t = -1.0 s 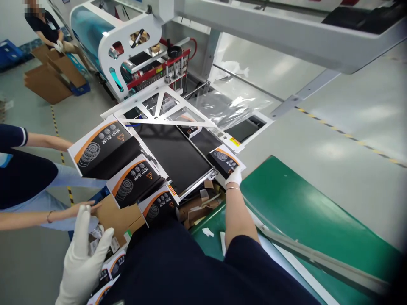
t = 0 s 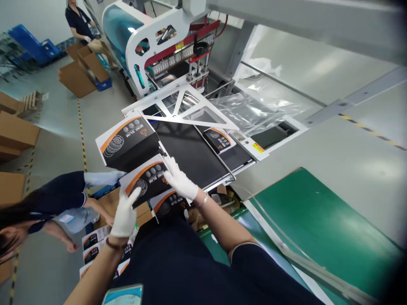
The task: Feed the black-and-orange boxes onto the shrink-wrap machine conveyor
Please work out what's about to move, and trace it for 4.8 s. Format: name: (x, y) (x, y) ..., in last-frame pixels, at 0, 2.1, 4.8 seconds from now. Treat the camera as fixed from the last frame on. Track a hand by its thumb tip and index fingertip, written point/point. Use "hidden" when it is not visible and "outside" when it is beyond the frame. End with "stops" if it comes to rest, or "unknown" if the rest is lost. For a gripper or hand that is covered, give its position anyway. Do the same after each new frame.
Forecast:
black-and-orange box: (146, 180) (223, 145) hidden
black-and-orange box: (167, 203) (204, 197) (217, 140)
left hand: (140, 198)/(141, 186) (177, 221)/(176, 201) (182, 219)/(183, 208)
right hand: (158, 172)/(158, 156) (217, 184)/(211, 180) unknown

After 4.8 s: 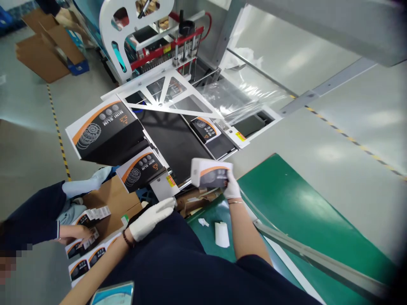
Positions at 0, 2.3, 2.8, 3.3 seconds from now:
black-and-orange box: (141, 169) (221, 142) stops
left hand: (171, 210)/(172, 199) (111, 199)/(107, 191) unknown

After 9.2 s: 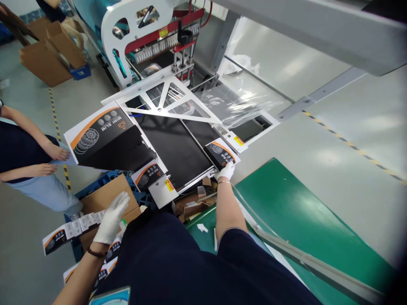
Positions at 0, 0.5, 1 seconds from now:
black-and-orange box: (222, 153) (207, 139) (207, 139)
black-and-orange box: (148, 175) (146, 175) (172, 181)
right hand: (232, 162)/(229, 160) (156, 167)/(159, 166) (186, 173)/(185, 171)

